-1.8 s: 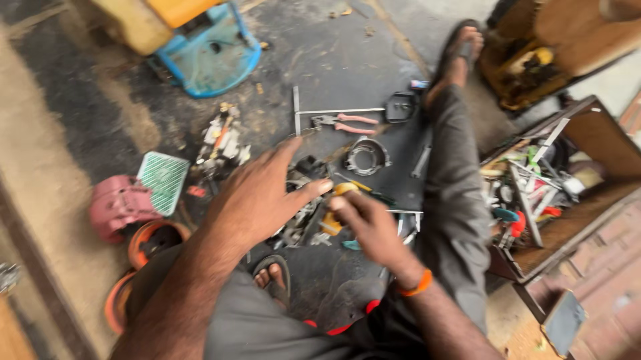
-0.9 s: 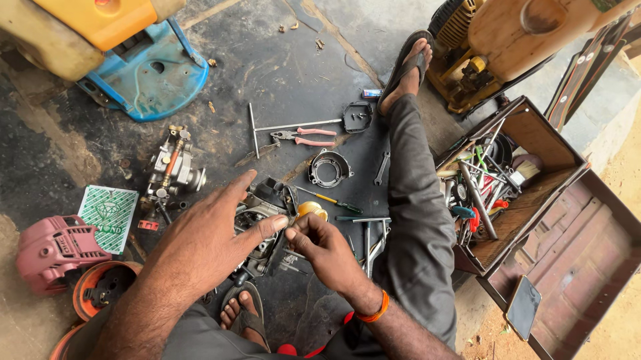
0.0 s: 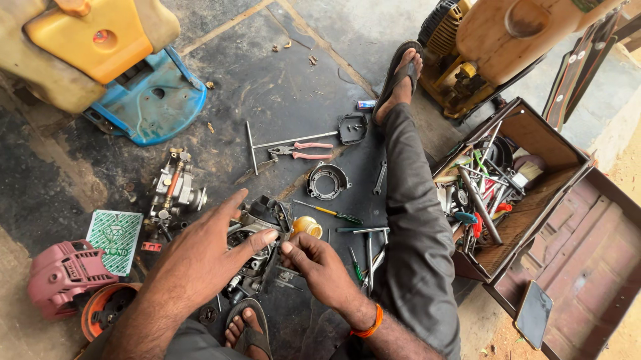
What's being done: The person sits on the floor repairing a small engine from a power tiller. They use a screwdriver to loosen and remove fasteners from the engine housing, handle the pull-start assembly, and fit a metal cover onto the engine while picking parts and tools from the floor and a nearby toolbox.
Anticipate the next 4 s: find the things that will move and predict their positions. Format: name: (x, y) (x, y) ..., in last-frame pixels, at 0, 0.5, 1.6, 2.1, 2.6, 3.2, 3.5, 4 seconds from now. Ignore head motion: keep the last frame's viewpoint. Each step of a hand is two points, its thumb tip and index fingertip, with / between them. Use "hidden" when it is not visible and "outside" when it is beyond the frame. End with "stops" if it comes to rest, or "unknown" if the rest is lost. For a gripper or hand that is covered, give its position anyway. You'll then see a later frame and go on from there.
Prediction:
small engine with yellow oil tank: (258, 245) (258, 245) (258, 245) (263, 251) (265, 250) (264, 233) (262, 235) (276, 246)
left hand: (276, 234)/(239, 188) (270, 235)/(234, 187) (267, 240)/(230, 194) (270, 237)/(234, 193) (270, 238)/(233, 189) (242, 180)/(204, 109) outside (292, 212)/(270, 175)
right hand: (285, 248)/(285, 258) (285, 243)/(282, 259) (291, 254)/(293, 250) (293, 269)/(294, 262) (290, 271)/(295, 266) (290, 245)/(299, 241) (285, 243)/(295, 242) (293, 244)/(299, 239)

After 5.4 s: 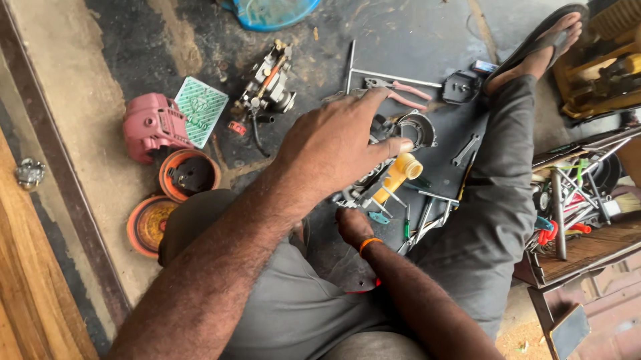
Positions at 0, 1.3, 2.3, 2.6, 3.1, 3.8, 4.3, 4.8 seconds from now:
small engine with yellow oil tank: (369, 178) (351, 171) stops
handful of small screws: hidden (465, 62) (467, 57) (462, 36) (427, 127) (437, 144) (428, 150) hidden
thin metal screw: hidden hidden hidden hidden hidden hidden (451, 148) (400, 165)
left hand: (407, 146)/(384, 86) (345, 109)/(319, 70) (365, 111)/(344, 70) (406, 59)/(376, 40) (406, 82)/(438, 102) (432, 137)/(460, 114) (433, 136)/(455, 113) (416, 141)/(387, 98)
right hand: (337, 218)/(334, 216) (466, 63)/(464, 60) (459, 64)/(462, 62) (460, 34)/(458, 32) (452, 149)/(453, 118) (466, 168)/(485, 142) (454, 164)/(466, 142) (406, 175)/(406, 169)

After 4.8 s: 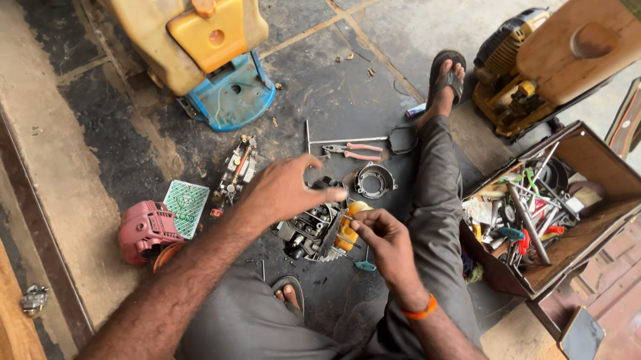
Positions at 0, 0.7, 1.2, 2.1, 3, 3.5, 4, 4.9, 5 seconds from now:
small engine with yellow oil tank: (319, 225) (328, 226) (330, 225) (325, 225) (325, 220) (320, 225) (321, 223) (305, 237) (305, 237)
thin metal screw: (349, 217) (343, 222) (343, 218) (341, 213) (343, 203) (344, 206) (344, 208) hidden hidden
left hand: (342, 196)/(318, 167) (331, 244)/(309, 203) (331, 242)/(312, 200) (330, 242)/(310, 201) (328, 237)/(309, 200) (333, 234)/(316, 197) (333, 240)/(312, 200) (308, 140)/(345, 180) (309, 143)/(342, 182)
right hand: (355, 224)/(355, 219) (348, 227)/(350, 224) (348, 222)/(348, 222) (341, 218)/(346, 222) (343, 209)/(348, 223) (343, 215)/(346, 218) (344, 212)/(352, 225) (322, 216)/(324, 192) (322, 215)/(320, 193)

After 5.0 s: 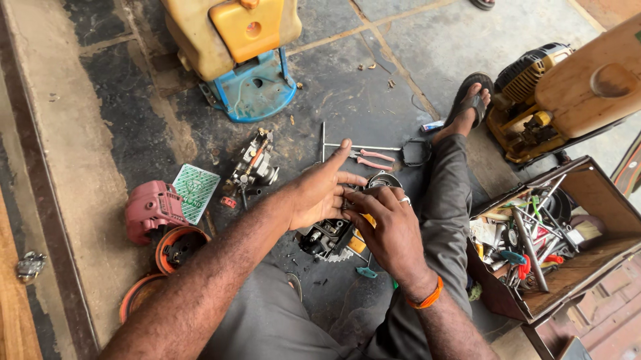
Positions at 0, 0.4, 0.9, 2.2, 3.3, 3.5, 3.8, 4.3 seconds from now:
left hand: (345, 142)/(366, 186) (362, 168)/(368, 193) (362, 176)/(347, 187) (347, 212)/(334, 185) (337, 231)/(332, 197) (351, 206)/(357, 185) (370, 204)/(385, 187) (360, 171)/(361, 157)
right hand: (348, 215)/(350, 193) (370, 228)/(366, 211) (353, 272)/(356, 263) (340, 261)/(344, 257) (340, 263)/(347, 257) (358, 249)/(368, 241) (374, 217)/(380, 203) (385, 233)/(386, 230)

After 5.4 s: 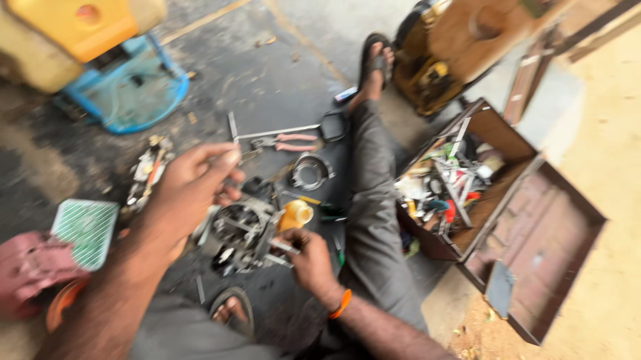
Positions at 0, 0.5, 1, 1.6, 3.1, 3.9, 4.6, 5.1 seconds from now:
left hand: (231, 158)/(239, 155) (229, 161)/(236, 159) (228, 156)/(235, 154) (228, 150)/(232, 153) (228, 158)/(223, 154) (256, 215)/(228, 177) (252, 253)/(235, 192) (253, 255)/(237, 193)

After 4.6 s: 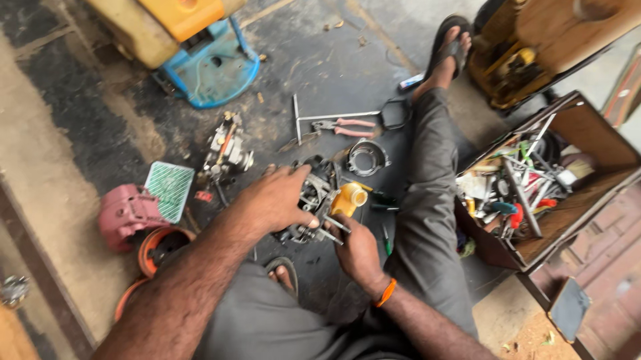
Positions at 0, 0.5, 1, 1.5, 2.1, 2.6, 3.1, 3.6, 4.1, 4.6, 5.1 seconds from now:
left hand: (313, 226)/(302, 168) (315, 227)/(305, 169) (314, 225)/(306, 166) (317, 223)/(306, 165) (320, 213)/(305, 167) (324, 211)/(305, 162) (322, 212)/(305, 164) (320, 210)/(306, 157) (320, 217)/(305, 163) stops
right hand: (327, 226)/(330, 220) (326, 225)/(329, 221) (327, 223)/(331, 222) (326, 221)/(333, 217) (330, 215)/(334, 205) (331, 211)/(335, 197) (328, 210)/(334, 203) (328, 203)/(332, 195) (327, 212)/(332, 209) (327, 212)/(332, 209) (341, 214)/(343, 209)

